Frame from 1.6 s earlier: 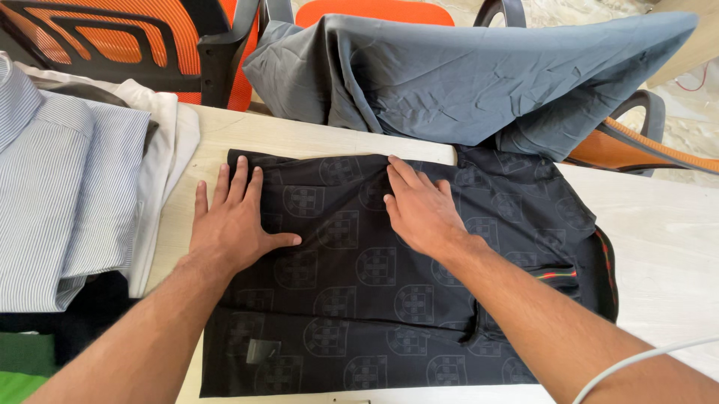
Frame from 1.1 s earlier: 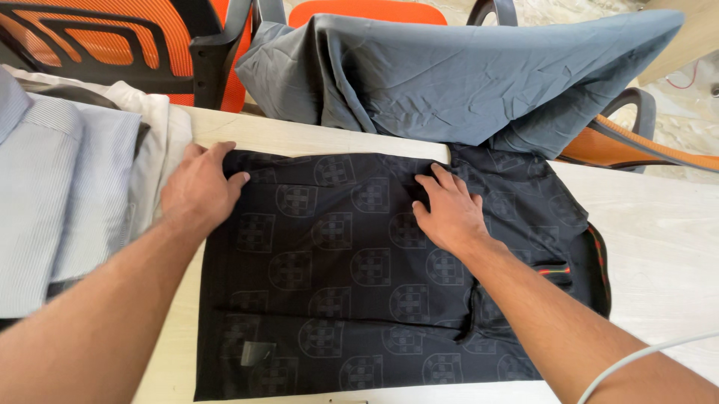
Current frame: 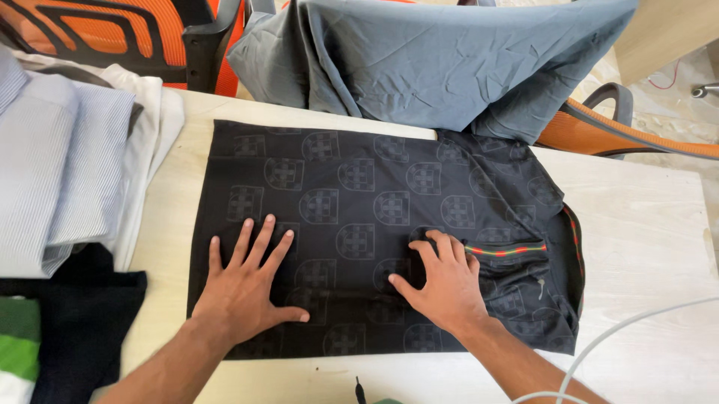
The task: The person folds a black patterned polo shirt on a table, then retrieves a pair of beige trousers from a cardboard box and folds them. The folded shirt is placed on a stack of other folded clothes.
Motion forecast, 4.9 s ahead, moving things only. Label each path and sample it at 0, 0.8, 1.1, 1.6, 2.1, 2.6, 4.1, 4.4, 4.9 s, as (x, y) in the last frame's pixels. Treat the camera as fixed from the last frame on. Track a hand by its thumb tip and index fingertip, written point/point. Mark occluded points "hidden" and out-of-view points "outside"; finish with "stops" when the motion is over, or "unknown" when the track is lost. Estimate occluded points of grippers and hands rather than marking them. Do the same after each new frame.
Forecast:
black patterned polo shirt: (384, 244) (383, 275) (373, 274) (381, 267) (386, 268) (382, 277) (376, 285) (373, 282) (381, 284)
left hand: (309, 320)/(288, 233) (306, 327)/(279, 250) (328, 317)/(305, 231) (334, 314)/(306, 225) (336, 297)/(305, 226) (342, 351)/(298, 283) (284, 208)/(254, 168) (277, 181)/(249, 141) (284, 256)/(240, 212)
right hand: (395, 280)/(414, 241) (431, 284)/(452, 248) (462, 264)/(483, 227) (494, 217)/(519, 191) (489, 208)/(501, 181) (444, 326)/(459, 269) (418, 318)/(424, 264) (416, 315)/(425, 264) (436, 211)/(451, 174)

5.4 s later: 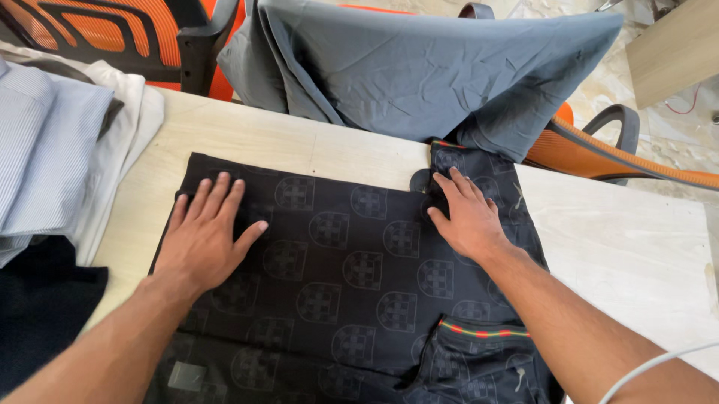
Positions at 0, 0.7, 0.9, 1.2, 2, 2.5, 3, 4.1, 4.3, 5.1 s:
black patterned polo shirt: (354, 290) (353, 285) (354, 283) (353, 284) (356, 283) (354, 293) (347, 324) (339, 333) (337, 330) (331, 331)
left hand: (261, 226)/(234, 180) (239, 186)/(233, 167) (235, 179)/(231, 169) (218, 187)/(234, 165) (228, 195)/(226, 184) (203, 197)/(209, 180) (178, 224)/(189, 216) (179, 272)/(169, 276) (177, 263)/(169, 269) (148, 269)/(148, 245)
right hand: (432, 212)/(439, 174) (450, 190)/(445, 166) (455, 192)/(456, 168) (465, 194)/(490, 150) (494, 166)/(498, 160) (546, 194)/(549, 173) (552, 258)/(555, 240) (571, 331)/(542, 308) (571, 308)/(540, 314) (535, 352)/(527, 319)

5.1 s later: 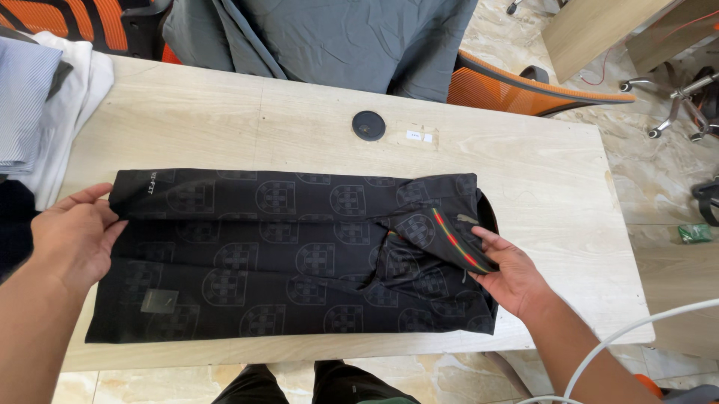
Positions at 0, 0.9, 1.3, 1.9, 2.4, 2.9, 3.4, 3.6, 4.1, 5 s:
left hand: (112, 211)/(110, 188) (203, 260)/(204, 226) (219, 258)/(216, 213) (242, 237)/(226, 207) (279, 229)/(274, 208) (191, 246)/(187, 236) (386, 301)/(392, 270) (386, 295)/(392, 270) (385, 288)/(390, 273) (402, 253)/(393, 243)
right hand: (479, 253)/(470, 229) (404, 277)/(440, 222) (410, 282)/(407, 260) (411, 274)/(400, 265) (410, 301)/(401, 274) (414, 305)/(407, 281) (423, 306)/(418, 275) (427, 302)/(427, 278) (457, 295)/(444, 274) (460, 253)/(466, 243)

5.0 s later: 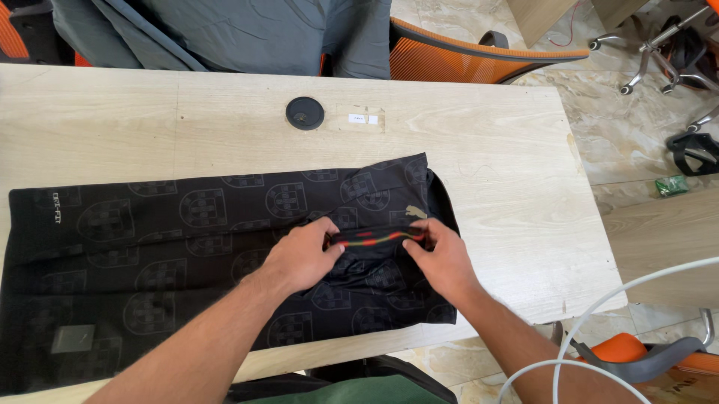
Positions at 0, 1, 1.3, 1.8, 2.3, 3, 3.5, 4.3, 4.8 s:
left hand: (339, 250)/(333, 239) (342, 218)/(326, 190) (333, 219)/(318, 195) (336, 236)/(324, 199) (323, 242)/(312, 212) (355, 289)/(350, 241) (310, 296)/(312, 250) (87, 319)/(46, 279) (41, 336)/outside
right hand: (406, 243)/(413, 231) (417, 200)/(420, 177) (417, 209)/(426, 187) (411, 233)/(429, 200) (416, 231)/(431, 214) (374, 259)/(383, 222) (382, 254)/(398, 224) (290, 267)/(310, 227) (162, 299)/(183, 253)

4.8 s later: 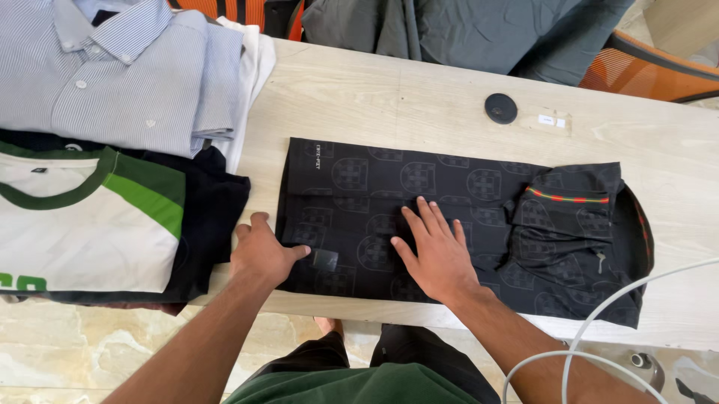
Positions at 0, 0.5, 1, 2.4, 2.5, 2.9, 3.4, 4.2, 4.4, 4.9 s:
black patterned polo shirt: (455, 233) (455, 233) (443, 232) (446, 233) (447, 234) (480, 241) (506, 250) (499, 249) (500, 250) (491, 239)
left hand: (304, 251)/(260, 216) (295, 259)/(261, 241) (296, 275)/(253, 264) (309, 272)/(295, 272) (312, 271)/(299, 272) (374, 280)/(356, 288) (468, 308)/(449, 310) (444, 294)/(417, 284) (430, 297)/(397, 272) (424, 281)/(398, 237)
right hand: (396, 242)/(408, 209) (335, 230)/(337, 198) (328, 202)/(324, 180) (325, 167)/(328, 157) (328, 164)/(330, 154) (378, 160)/(383, 155) (456, 182)/(445, 173) (458, 192)/(444, 173) (460, 193)/(449, 162) (440, 259)/(426, 210)

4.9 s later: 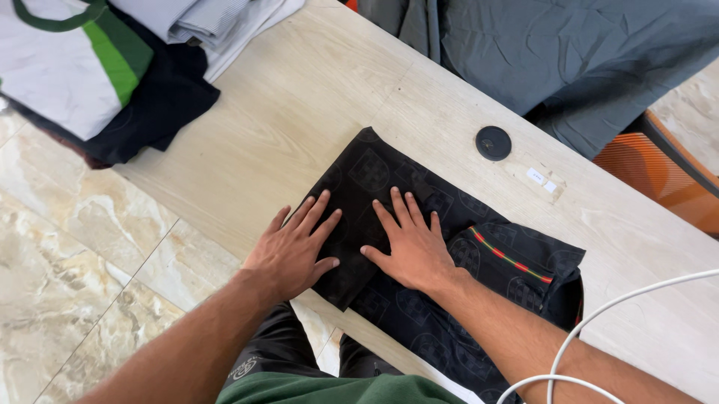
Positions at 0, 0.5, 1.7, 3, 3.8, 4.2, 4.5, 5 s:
black patterned polo shirt: (438, 264) (432, 263) (432, 263) (419, 247) (421, 254) (444, 260) (454, 271) (485, 279)
left hand: (337, 263)/(336, 212) (322, 255)/(342, 195) (297, 234)/(345, 176) (326, 173)/(333, 156) (343, 167)/(343, 166) (387, 168)/(390, 164) (432, 181)/(435, 179) (538, 221)/(538, 219)
right hand: (365, 252)/(379, 202) (352, 247)/(379, 199) (320, 238)/(359, 209) (255, 264)/(268, 226) (274, 259)/(293, 267) (320, 276)/(342, 252) (369, 301)/(377, 254) (481, 340)/(475, 318)

